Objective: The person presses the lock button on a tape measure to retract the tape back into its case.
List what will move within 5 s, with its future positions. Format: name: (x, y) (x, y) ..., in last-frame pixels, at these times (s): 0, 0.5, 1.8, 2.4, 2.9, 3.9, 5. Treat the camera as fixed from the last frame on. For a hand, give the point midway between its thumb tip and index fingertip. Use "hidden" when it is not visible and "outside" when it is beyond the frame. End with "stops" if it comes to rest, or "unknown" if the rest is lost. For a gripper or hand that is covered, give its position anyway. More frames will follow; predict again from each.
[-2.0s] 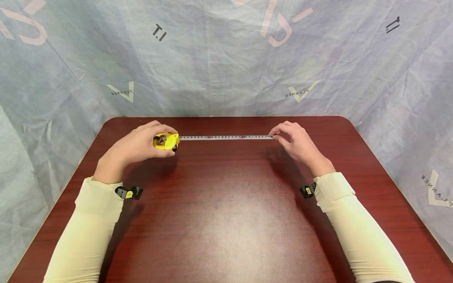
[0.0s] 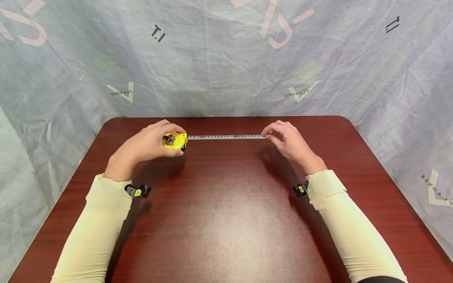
yellow tape measure: (175, 141) (178, 141) (181, 141) (185, 141) (188, 141) (193, 139) (197, 139)
left hand: (183, 145) (185, 145) (190, 144) (192, 144) (195, 144) (200, 143) (204, 143)
right hand: (266, 136) (265, 136) (258, 135) (254, 136) (252, 136) (246, 136) (241, 136)

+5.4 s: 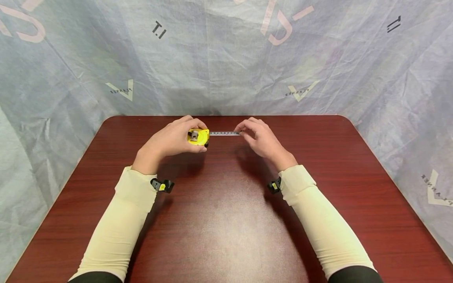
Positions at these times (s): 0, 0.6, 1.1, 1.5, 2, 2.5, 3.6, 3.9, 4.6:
right hand: (239, 133) (237, 133) (233, 133) (231, 133) (228, 133) (227, 133) (223, 132) stops

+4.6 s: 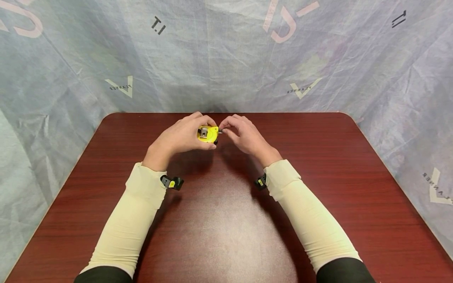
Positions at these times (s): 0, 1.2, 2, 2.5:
yellow tape measure: (208, 134) (204, 136) (194, 137) hidden
right hand: (223, 131) (229, 132) (248, 136) unknown

